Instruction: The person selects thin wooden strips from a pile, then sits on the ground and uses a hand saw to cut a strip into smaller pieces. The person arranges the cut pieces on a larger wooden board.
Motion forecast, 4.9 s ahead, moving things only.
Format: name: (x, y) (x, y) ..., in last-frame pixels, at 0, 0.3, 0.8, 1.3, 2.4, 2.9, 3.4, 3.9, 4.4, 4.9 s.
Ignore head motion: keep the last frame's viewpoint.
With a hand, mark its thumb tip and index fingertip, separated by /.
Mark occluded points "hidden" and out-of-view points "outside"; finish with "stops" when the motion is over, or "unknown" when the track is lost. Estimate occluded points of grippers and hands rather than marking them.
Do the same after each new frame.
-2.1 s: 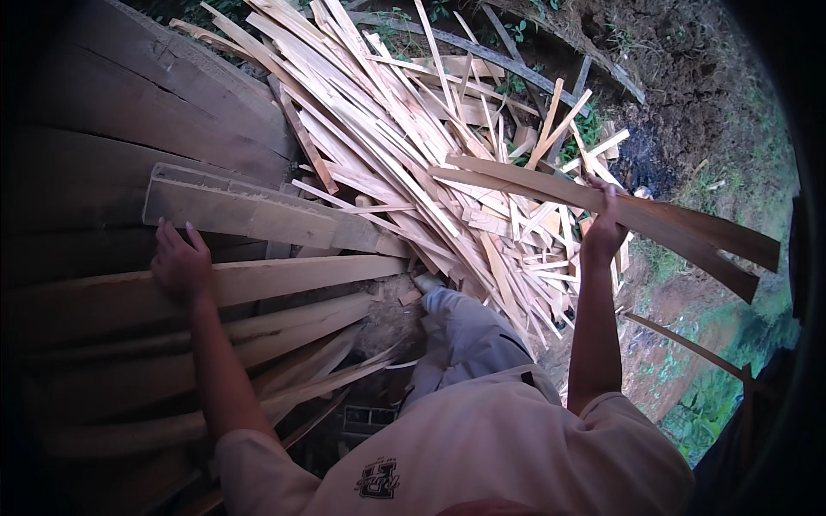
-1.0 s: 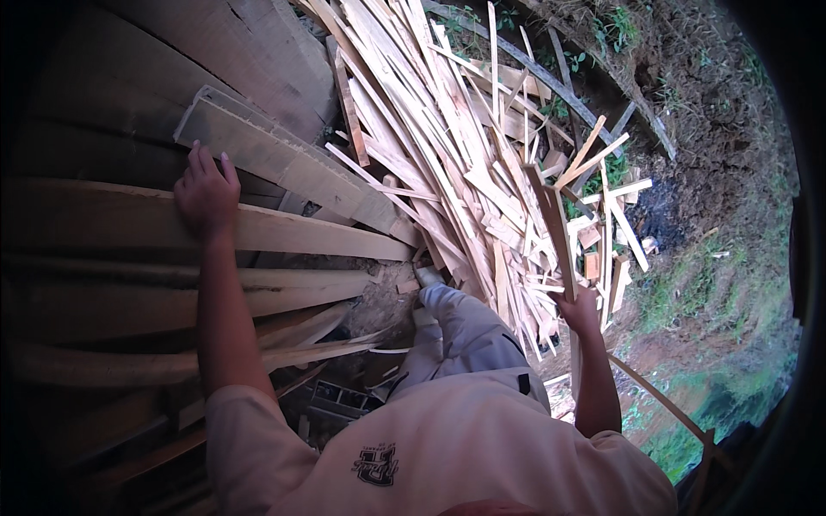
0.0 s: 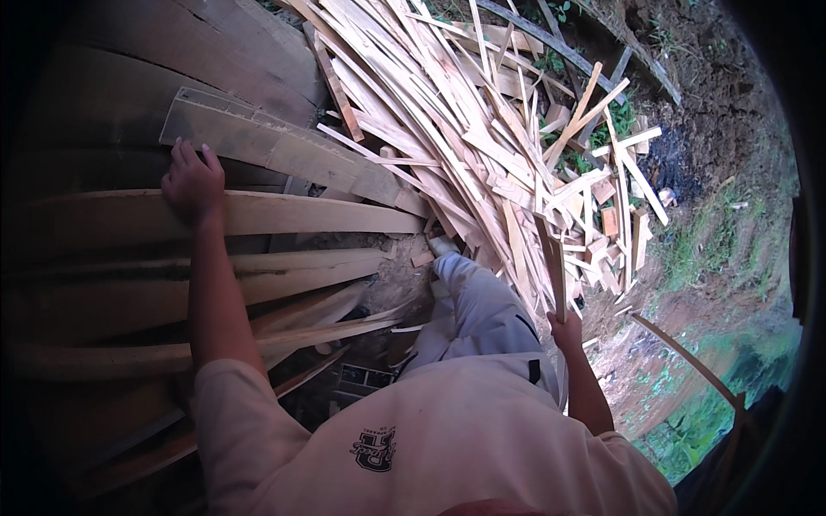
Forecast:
bundle of thin wooden strips: (555, 277) (552, 283) (546, 286) (511, 297) (333, 290) (378, 284) (383, 326) (487, 340) (454, 323) (439, 283)
long tapered wooden strip: hidden hidden hidden hidden (471, 120) (490, 116) (515, 96) (599, 316) (478, 364) (437, 277)
left hand: (202, 146)/(186, 142) (198, 146)/(185, 144) (199, 148)/(184, 144) (314, 176)/(256, 143) (284, 367)/(264, 365) (326, 341)/(318, 336) (389, 325)/(385, 317) (522, 318)/(500, 278) (469, 322)/(461, 302) (453, 280)/(445, 255)
right hand: (548, 314)/(554, 323) (541, 318)/(547, 326) (541, 318)/(549, 325) (534, 307)/(541, 293) (465, 127)/(475, 123) (478, 104)/(485, 104) (507, 37)/(508, 42) (596, 344)/(582, 287) (506, 434)/(529, 398) (484, 427)/(483, 428)

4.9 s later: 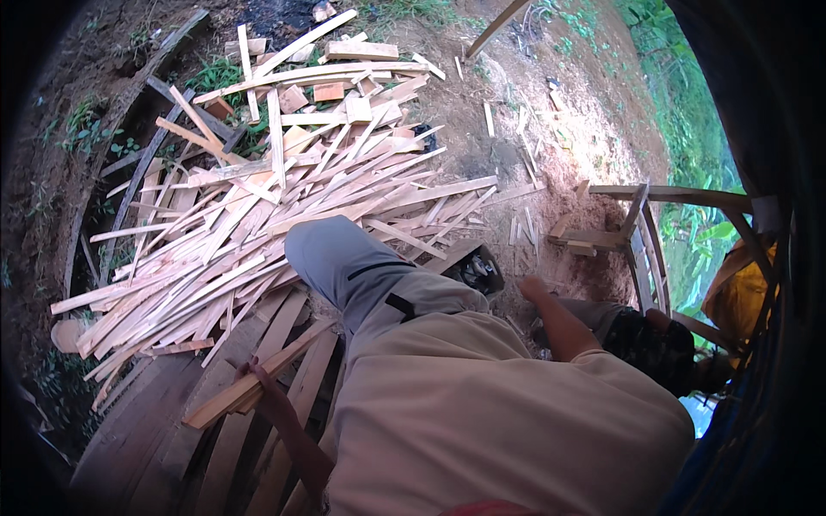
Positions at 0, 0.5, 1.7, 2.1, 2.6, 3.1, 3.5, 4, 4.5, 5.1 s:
bundle of thin wooden strips: (258, 378) (252, 360) (532, 39) (597, 66) (637, 191) (624, 325) (583, 387) (556, 450) (528, 502) outside
long tapered wooden strip: (252, 381) (246, 358) (532, 36) (600, 69) (638, 194) (624, 327) (583, 390) (556, 452) (528, 503) outside
left hand: (254, 371)/(242, 366) (248, 350)/(240, 349) (534, 60)/(534, 51) (587, 79)/(590, 78) (624, 186)/(629, 190) (609, 320)/(614, 322) (575, 385)/(576, 388) (547, 448)/(547, 450) (518, 502)/(517, 503) outside
right hand: (513, 286)/(516, 285) (504, 327)/(502, 327) (558, 251)/(556, 256) (493, 236)/(489, 238) (411, 152)/(409, 152) (494, 257)/(489, 253) (464, 173)/(465, 170) (499, 245)/(498, 242) (422, 422)/(418, 416) (397, 423)/(398, 417)

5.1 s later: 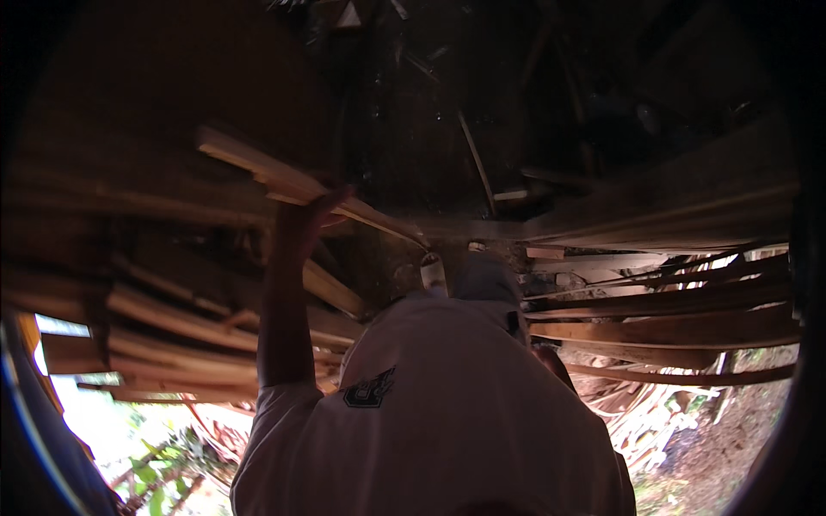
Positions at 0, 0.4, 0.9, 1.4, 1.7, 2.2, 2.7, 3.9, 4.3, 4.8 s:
bundle of thin wooden strips: (307, 190) (300, 74) outside outside outside outside outside outside outside outside
long tapered wooden strip: (297, 178) (315, 37) outside outside outside outside outside outside stops
left hand: (343, 197)/(333, 189) (329, 34)/(323, 34) outside outside outside outside outside outside outside outside
right hand: (532, 340)/(529, 342) (517, 282)/(515, 288) (473, 30)/(477, 35) outside outside outside outside outside outside outside

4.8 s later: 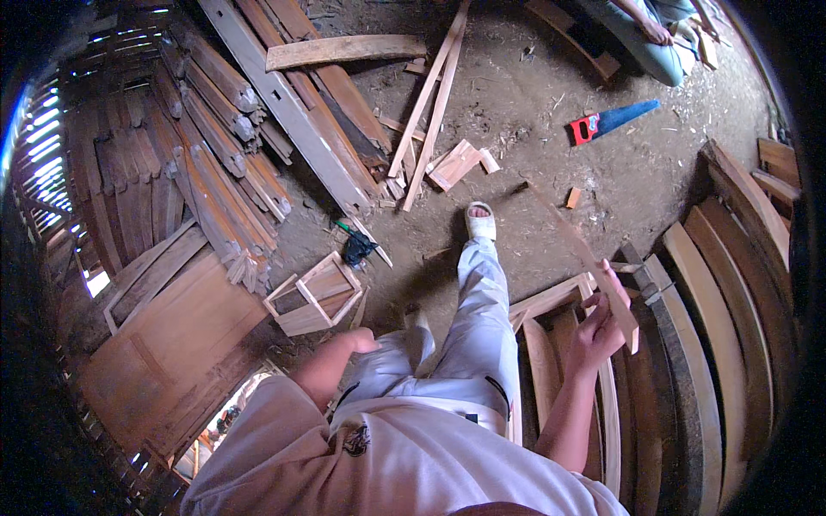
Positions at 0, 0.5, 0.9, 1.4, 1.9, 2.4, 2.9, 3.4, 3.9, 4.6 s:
long tapered wooden strip: (594, 268) (530, 302) (429, 257) (380, 212) (383, 184) (392, 168) (396, 165) (407, 166) (406, 165) (407, 173)
small wooden board with cleat: (453, 164) (453, 164) (453, 164) (453, 164) (456, 158) (482, 126) (445, 128) (453, 134) (448, 138) (439, 149)
left hand: (380, 345)/(368, 341) (463, 274)/(448, 224) (423, 270)/(421, 250) (391, 204)/(393, 197) (407, 185)/(397, 172) (398, 176)/(388, 161) (404, 172)/(394, 161) (414, 171)/(403, 164) (412, 171)/(400, 165) (414, 174)/(403, 154)
right hand: (607, 294)/(608, 272) (564, 332)/(578, 299) (488, 261)/(489, 239) (499, 175)/(485, 179) (450, 157)/(460, 159) (470, 131)/(468, 128) (443, 149)/(443, 138) (437, 144)/(449, 128) (433, 148)/(444, 131) (435, 164)/(439, 139)

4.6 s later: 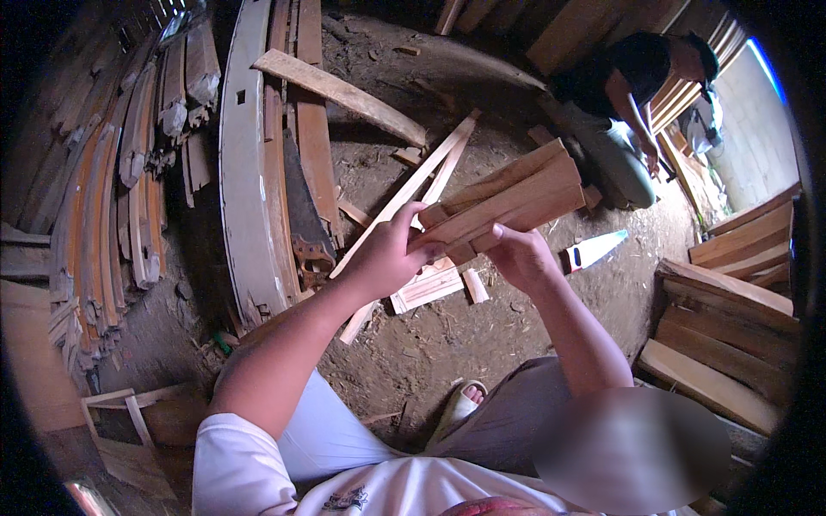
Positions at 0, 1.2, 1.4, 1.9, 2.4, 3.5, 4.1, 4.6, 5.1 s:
long tapered wooden strip: (419, 245) (418, 261) (420, 258) (412, 264) (421, 259) (407, 200) (411, 210) stops
small wooden board with cleat: (503, 203) (518, 206) (508, 213) (492, 211) (497, 220) (496, 195) (487, 198) (494, 193) (506, 197)
left hand: (435, 247)/(424, 211) (423, 239)/(425, 243) (421, 238)/(423, 241) (416, 239)/(419, 242) (257, 172)/(247, 169) (424, 211)/(416, 196) (421, 214)/(419, 203) (416, 212)/(414, 203) (414, 211)/(415, 204)
right hand: (492, 225)/(484, 203) (494, 235)/(492, 210) (485, 246)/(484, 217) (482, 232)/(480, 217) (499, 224)/(495, 216) (506, 206)/(504, 188) (511, 208)/(504, 191) (504, 208)/(499, 190) (501, 210)/(496, 191)

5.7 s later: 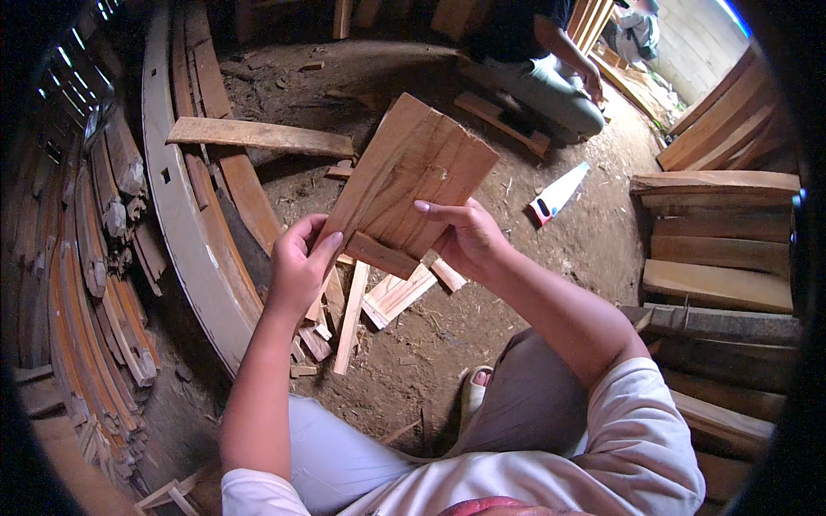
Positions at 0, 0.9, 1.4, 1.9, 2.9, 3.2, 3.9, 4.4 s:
long tapered wooden strip: (336, 226) (341, 229) (344, 234) (354, 227) (357, 220) stops
small wooden board with cleat: (416, 190) (420, 187) (432, 193) stops
left hand: (339, 232)/(340, 225) (347, 231)/(342, 219) (351, 242)/(349, 217) (361, 250)/(348, 206) stops
right hand: (419, 203)/(414, 182) (430, 201)/(425, 188) (442, 195)/(436, 174) stops

